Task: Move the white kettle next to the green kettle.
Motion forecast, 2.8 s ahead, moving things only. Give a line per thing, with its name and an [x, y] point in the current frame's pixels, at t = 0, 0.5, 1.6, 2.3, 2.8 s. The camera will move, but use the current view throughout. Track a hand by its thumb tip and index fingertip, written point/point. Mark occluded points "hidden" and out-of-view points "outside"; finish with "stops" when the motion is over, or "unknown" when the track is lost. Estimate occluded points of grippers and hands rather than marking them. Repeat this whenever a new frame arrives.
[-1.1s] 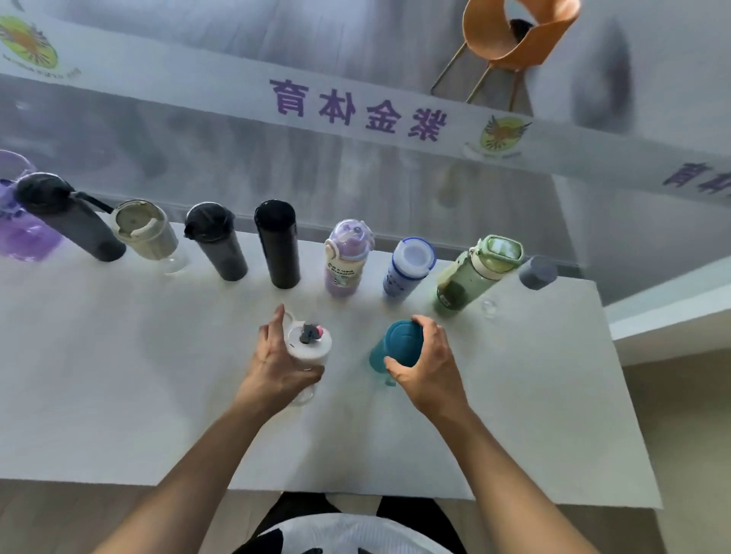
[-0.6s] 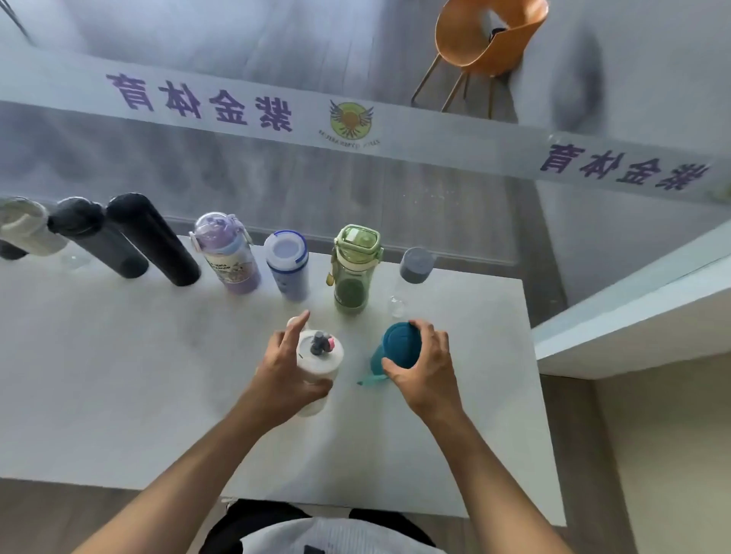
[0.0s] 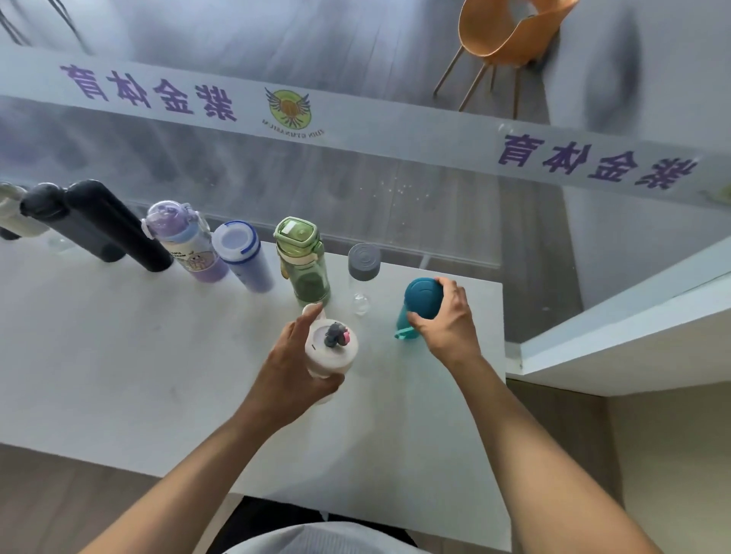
white bottle with figurine lid: [330, 352] [334, 345] [444, 394] [480, 321] [479, 313]
left hand: [344, 378]/[321, 305] [349, 375]/[325, 304] [446, 434]/[442, 346] [391, 386]/[394, 352] [382, 366]/[383, 339]
right hand: [409, 317]/[433, 281] [407, 302]/[432, 267] [424, 418]/[446, 363] [463, 334]/[493, 303] [465, 318]/[499, 290]

